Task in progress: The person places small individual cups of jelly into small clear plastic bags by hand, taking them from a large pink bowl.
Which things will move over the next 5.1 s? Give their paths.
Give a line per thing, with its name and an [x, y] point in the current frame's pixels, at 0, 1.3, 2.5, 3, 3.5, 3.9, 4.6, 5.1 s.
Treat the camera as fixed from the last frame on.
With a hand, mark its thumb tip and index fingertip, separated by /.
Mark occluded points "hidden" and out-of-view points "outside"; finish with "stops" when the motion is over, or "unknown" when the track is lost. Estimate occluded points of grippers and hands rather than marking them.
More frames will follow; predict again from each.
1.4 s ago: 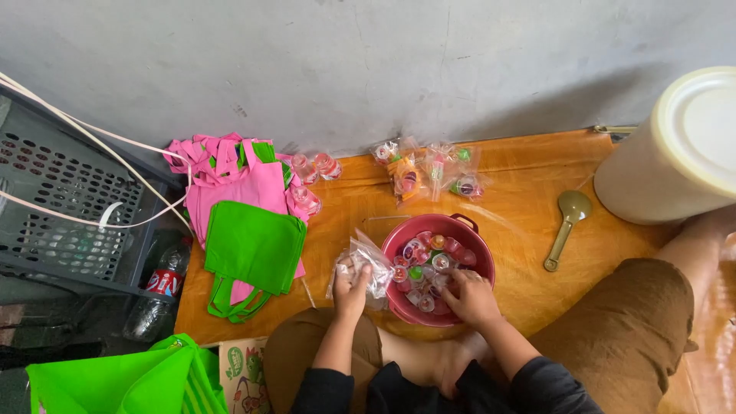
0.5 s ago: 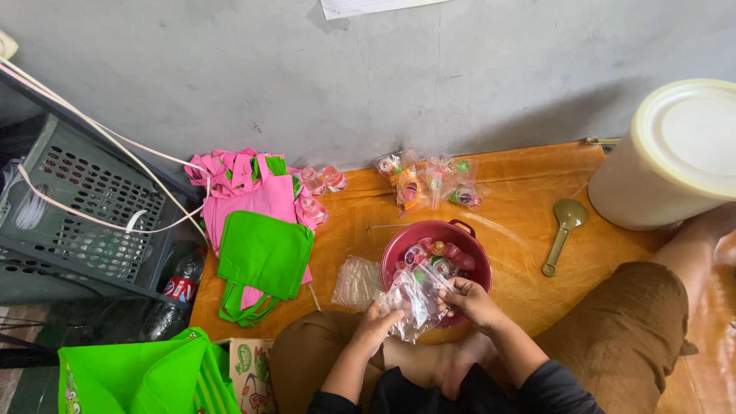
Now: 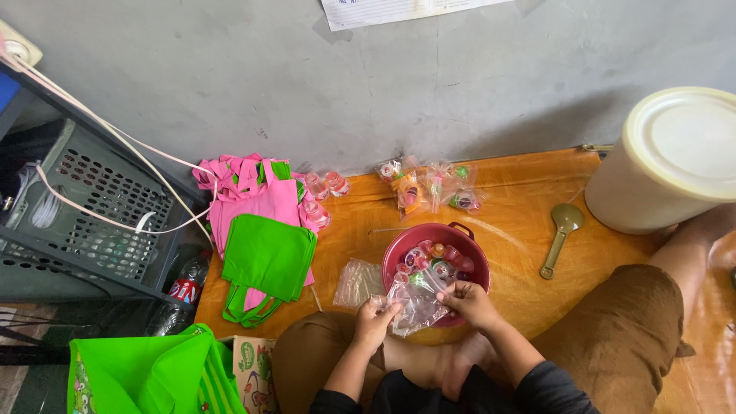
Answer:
small clear plastic bag: [416, 302] [418, 297] [419, 313] [419, 313] [417, 309] [411, 314] [407, 343] [384, 310]
left hand: [398, 305]/[391, 305] [411, 309]/[379, 276] [409, 320]/[406, 309] [409, 320]/[406, 312] [423, 330]/[404, 287] [411, 314]/[401, 317] [415, 353]/[417, 315] [387, 297]/[382, 280]
right hand: [436, 296]/[442, 298] [439, 288]/[455, 305] [432, 308]/[434, 310] [434, 309]/[433, 300] [427, 301]/[438, 316] [429, 304]/[429, 299] [415, 359]/[410, 357] [415, 309]/[413, 296]

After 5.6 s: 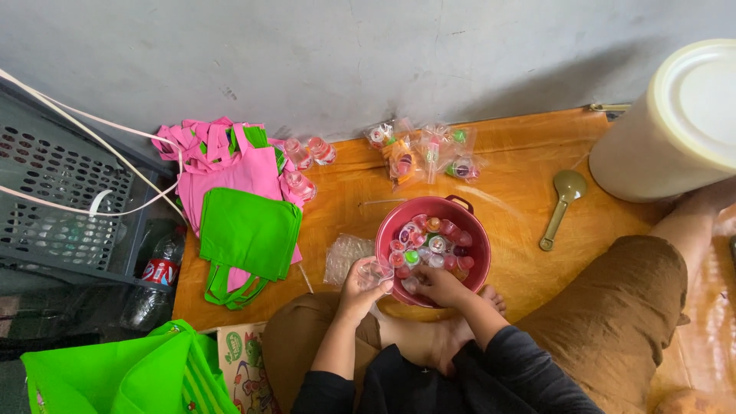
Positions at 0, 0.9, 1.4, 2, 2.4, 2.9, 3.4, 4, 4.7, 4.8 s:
small clear plastic bag: [376, 282] [377, 282] [385, 283] [388, 284] [390, 284] [387, 285] [385, 283] [389, 285] [395, 288] [394, 288]
pink jelly cup: hidden hidden [414, 280] [394, 280] [393, 280] [392, 280] hidden hidden hidden hidden
left hand: [392, 285]/[372, 258] [388, 279]/[373, 257] [401, 289]/[384, 261] [403, 291]/[390, 263] [404, 291]/[390, 264] [401, 291]/[387, 263] [403, 292]/[390, 265] [406, 296]/[396, 266] stops
right hand: [412, 290]/[410, 277] [427, 292]/[438, 276] [413, 270]/[419, 260] [417, 273]/[418, 267] [404, 287]/[416, 269] [405, 288]/[410, 286] [392, 270]/[393, 258] [410, 258]/[405, 251] [414, 290]/[421, 276] [422, 290]/[425, 272]

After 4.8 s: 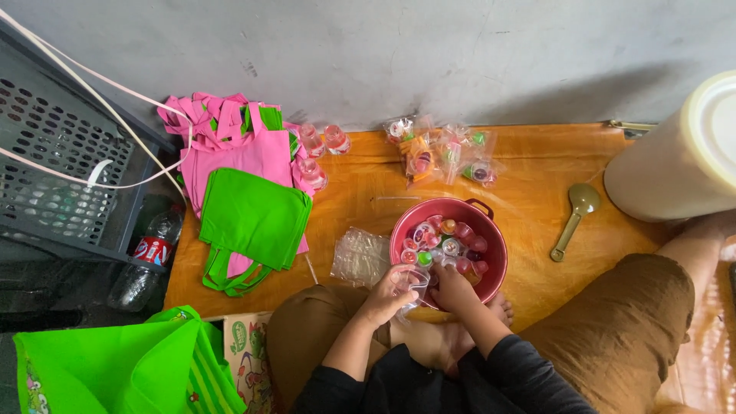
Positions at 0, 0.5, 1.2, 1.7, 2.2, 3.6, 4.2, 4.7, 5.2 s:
small clear plastic bag: [409, 287] [394, 291] [399, 293] [402, 296] [419, 296] [417, 306] [418, 305] [423, 295] [454, 161]
pink jelly cup: hidden [400, 300] [404, 315] [412, 311] [419, 308] hidden [417, 316] [427, 312] hidden
orange jelly cup: hidden hidden [443, 271] [438, 296] [433, 320] hidden [430, 324] [446, 322] hidden
left hand: [418, 297]/[413, 266] [380, 276]/[392, 261] [395, 290]/[401, 270] [396, 293]/[387, 273] [401, 291]/[400, 288] [412, 298]/[408, 303] [404, 293]/[401, 298] [385, 280]/[391, 274] [356, 267]/[354, 259]
right hand: [430, 291]/[433, 273] [433, 267]/[432, 269] [427, 274]/[428, 259] [416, 312]/[418, 305] [443, 289]/[446, 291] [430, 309]/[437, 309] [443, 315]/[454, 316] [448, 281]/[448, 287] [476, 252]/[470, 241]

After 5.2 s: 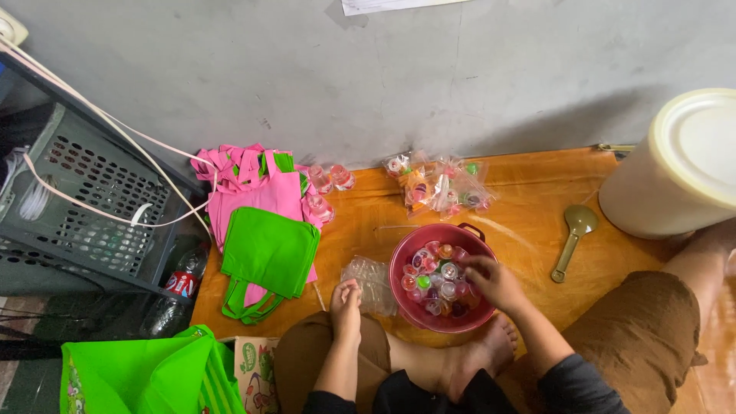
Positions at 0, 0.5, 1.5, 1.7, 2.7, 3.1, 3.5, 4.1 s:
small clear plastic bag: hidden [365, 282] [393, 285] [400, 295] [404, 308] [404, 309] [409, 322] [415, 325]
left hand: [357, 290]/[355, 283] [366, 299]/[357, 275] [384, 286]/[381, 281] [397, 301]/[392, 288] [388, 303]/[384, 294] [390, 301]/[386, 297] [400, 308]/[399, 305] [411, 311]/[410, 308]
right hand: [467, 271]/[462, 262] [445, 306]/[456, 310] [435, 307]/[440, 288] [419, 321]/[417, 313] [427, 311]/[426, 310] [426, 321]/[428, 316] [422, 320]/[427, 320] [422, 316]/[426, 293]

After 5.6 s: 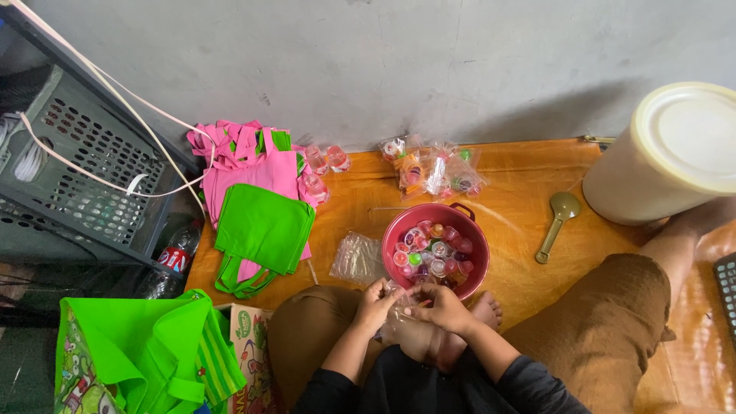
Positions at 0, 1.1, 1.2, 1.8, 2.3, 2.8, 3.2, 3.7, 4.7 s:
small clear plastic bag: [398, 312] [402, 317] [404, 315] [403, 331] [397, 330] [398, 337] [407, 333] [380, 287] [384, 274]
left hand: [406, 287]/[394, 296] [403, 297]/[403, 297] [409, 295]/[404, 291] [412, 310]/[422, 314] [419, 319]/[426, 308] [421, 317]/[418, 306] [417, 308]/[420, 302] [387, 270]/[383, 263] [397, 276]/[377, 251]
right hand: [406, 314]/[405, 294] [418, 294]/[419, 288] [421, 288]/[424, 288] [411, 308]/[409, 317] [410, 326]/[407, 331] [407, 333]/[405, 329] [411, 319]/[417, 323] [426, 262]/[421, 255] [397, 284]/[401, 277]

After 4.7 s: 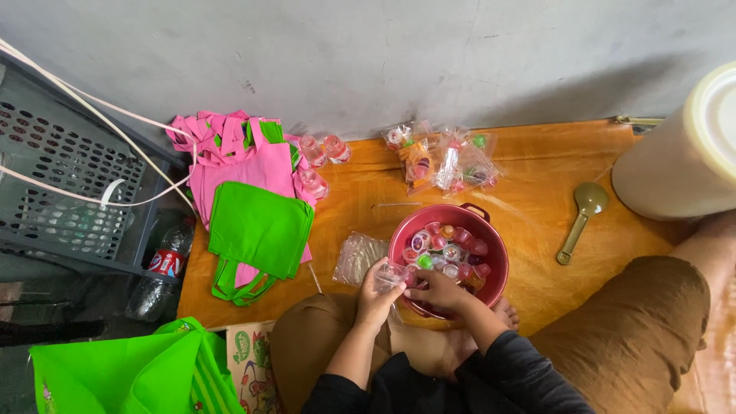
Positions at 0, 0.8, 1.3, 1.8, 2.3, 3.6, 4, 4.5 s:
small clear plastic bag: [391, 284] [387, 283] [389, 287] [394, 287] [394, 290] [396, 291] [410, 299] [433, 309]
pink jelly cup: [409, 277] [397, 284] [389, 288] [393, 287] hidden hidden hidden hidden
left hand: [405, 287]/[383, 257] [401, 286]/[377, 258] [408, 293]/[390, 265] [411, 296]/[392, 266] [411, 299]/[392, 267] [415, 299]/[410, 270] [423, 322]/[404, 271] [421, 307]/[418, 302]
right hand: [405, 294]/[408, 284] [410, 281]/[409, 276] [429, 247]/[424, 237] [429, 271]/[438, 264] [423, 275]/[415, 260] [401, 297]/[390, 281] [416, 318]/[411, 316] [448, 314]/[454, 305]

